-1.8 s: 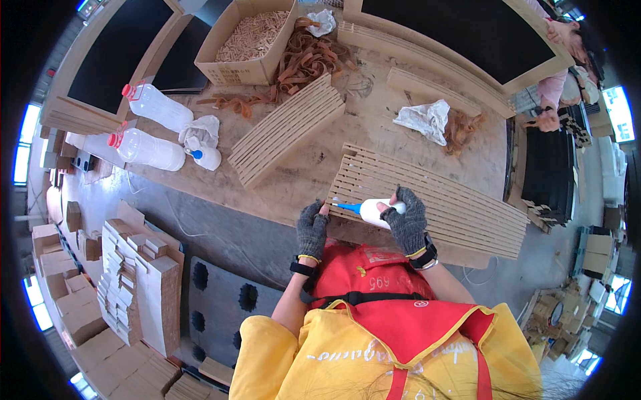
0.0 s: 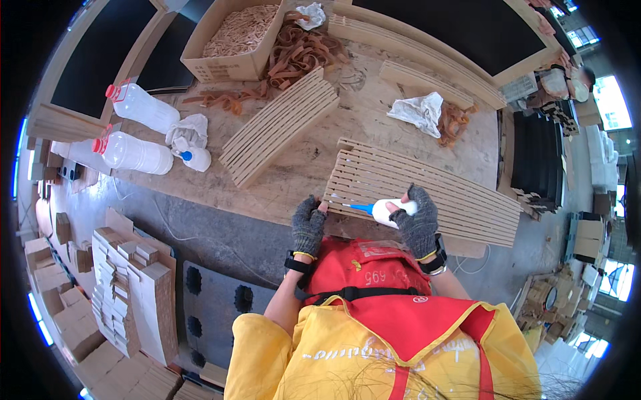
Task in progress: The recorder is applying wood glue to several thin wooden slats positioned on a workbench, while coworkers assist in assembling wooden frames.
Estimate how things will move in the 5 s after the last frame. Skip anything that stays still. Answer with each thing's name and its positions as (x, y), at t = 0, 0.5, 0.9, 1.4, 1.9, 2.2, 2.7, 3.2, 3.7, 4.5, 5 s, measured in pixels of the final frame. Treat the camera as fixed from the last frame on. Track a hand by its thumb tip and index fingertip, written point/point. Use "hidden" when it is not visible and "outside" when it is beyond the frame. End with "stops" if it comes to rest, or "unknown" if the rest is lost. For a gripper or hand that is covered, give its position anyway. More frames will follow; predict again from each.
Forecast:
white glue bottle with blue nozzle: (389, 211) (387, 210) (399, 213) (424, 220) (453, 227) (469, 231) (493, 239) (507, 243) (517, 243) stops
left hand: (324, 204)/(319, 200) (321, 202)/(316, 196) (321, 202)/(314, 197) (336, 209)/(313, 191) (388, 228)/(390, 196) (400, 231)/(407, 200) (419, 239)/(429, 213) (422, 234)/(431, 212) (423, 232)/(429, 212) unknown
right hand: (389, 206)/(404, 201) (387, 207)/(402, 203) (397, 211)/(411, 204) (423, 218)/(435, 211) (452, 226)/(462, 219) (468, 229)/(477, 227) (493, 238)/(500, 233) (508, 243)/(515, 236) (519, 243)/(525, 237) stops

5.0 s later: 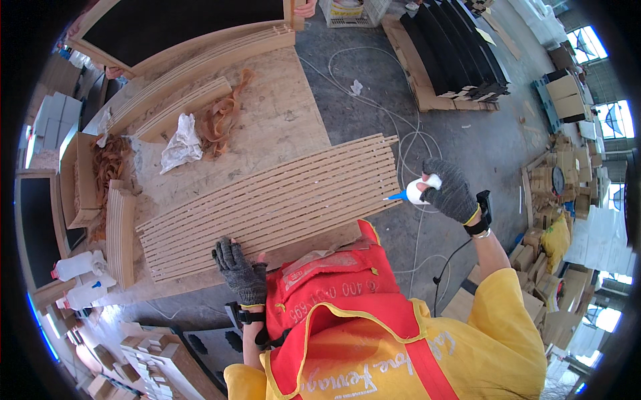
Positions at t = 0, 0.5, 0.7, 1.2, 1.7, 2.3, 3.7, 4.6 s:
white glue bottle with blue nozzle: (419, 191) (430, 187) (429, 188) (430, 188) (425, 191) (429, 188) (420, 192) (240, 227)
left hand: (260, 253)/(233, 239) (259, 254)/(233, 240) (259, 254)/(233, 240) (259, 255)/(232, 239) (258, 254)/(232, 239) (258, 254)/(232, 239) (255, 253)/(229, 241) (192, 290)/(166, 283)
right hand: (422, 188)/(424, 170) (431, 184)/(437, 165) (430, 186)/(436, 165) (431, 187)/(437, 167) (427, 188)/(433, 170) (431, 187)/(435, 168) (438, 182)/(434, 179) (266, 223)/(227, 215)

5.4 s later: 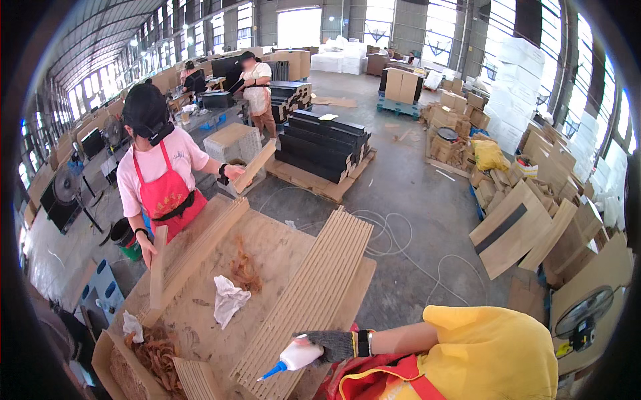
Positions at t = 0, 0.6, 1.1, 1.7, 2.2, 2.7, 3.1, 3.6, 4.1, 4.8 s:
white glue bottle with blue nozzle: (298, 355) (303, 357) (293, 374) (291, 379) (292, 378) (296, 371) (296, 369) (299, 366) (307, 361) (332, 306)
left hand: (284, 387)/(270, 386) outside/(279, 398) (285, 398)/(283, 395) (286, 397)/(285, 394) (286, 397)/(285, 394) (285, 397)/(285, 395) (286, 398)/(285, 396) (286, 399)/(284, 396) (281, 353)/(278, 352) (308, 309)/(302, 310)
right hand: (298, 338)/(294, 342) (305, 356)/(300, 345) (294, 377)/(288, 363) (292, 382)/(287, 369) (292, 382)/(284, 368) (297, 374)/(286, 357) (298, 372)/(288, 356) (298, 369)/(291, 350) (304, 365)/(292, 347) (327, 309)/(317, 292)

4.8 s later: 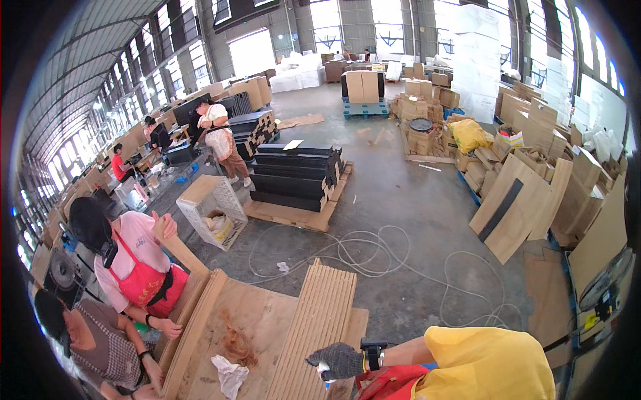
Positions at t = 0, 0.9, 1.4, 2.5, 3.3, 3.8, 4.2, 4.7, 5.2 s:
white glue bottle with blue nozzle: (325, 371) (348, 294) (353, 264) (356, 258) (356, 252) (356, 252) (352, 256) (357, 250) (328, 316)
left hand: (305, 372)/(302, 372) (324, 344)/(321, 346) (326, 390)/(331, 386) (320, 399)/(336, 390) (321, 396)/(334, 389) (321, 395)/(336, 389) (320, 395)/(335, 389) (329, 383)/(340, 383) (345, 366)/(337, 369)
right hand: (320, 375)/(308, 360) (342, 300)/(331, 287) (355, 264)/(349, 254) (356, 258)/(346, 243) (355, 252)/(349, 240) (356, 253)/(347, 239) (354, 259)/(347, 250) (356, 249)/(349, 242) (326, 299)/(323, 311)

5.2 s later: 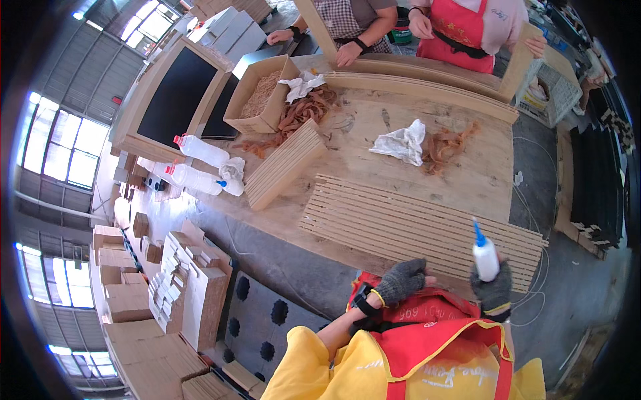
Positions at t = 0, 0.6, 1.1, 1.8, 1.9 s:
white glue bottle with blue nozzle: (486, 257) (369, 170) (344, 130) (349, 128) (349, 128)
large crumpled white rag: (402, 143) (402, 143) (406, 147) (466, 247) (466, 249)
left hand: (430, 280)/(425, 267) (372, 184)/(367, 168) (343, 138)/(338, 127) (373, 238)/(372, 215) (380, 240)/(381, 217)
right hand: (504, 255)/(492, 250) (410, 187)/(399, 191) (396, 150)/(398, 148) (445, 266)/(465, 241) (444, 268)/(463, 243)

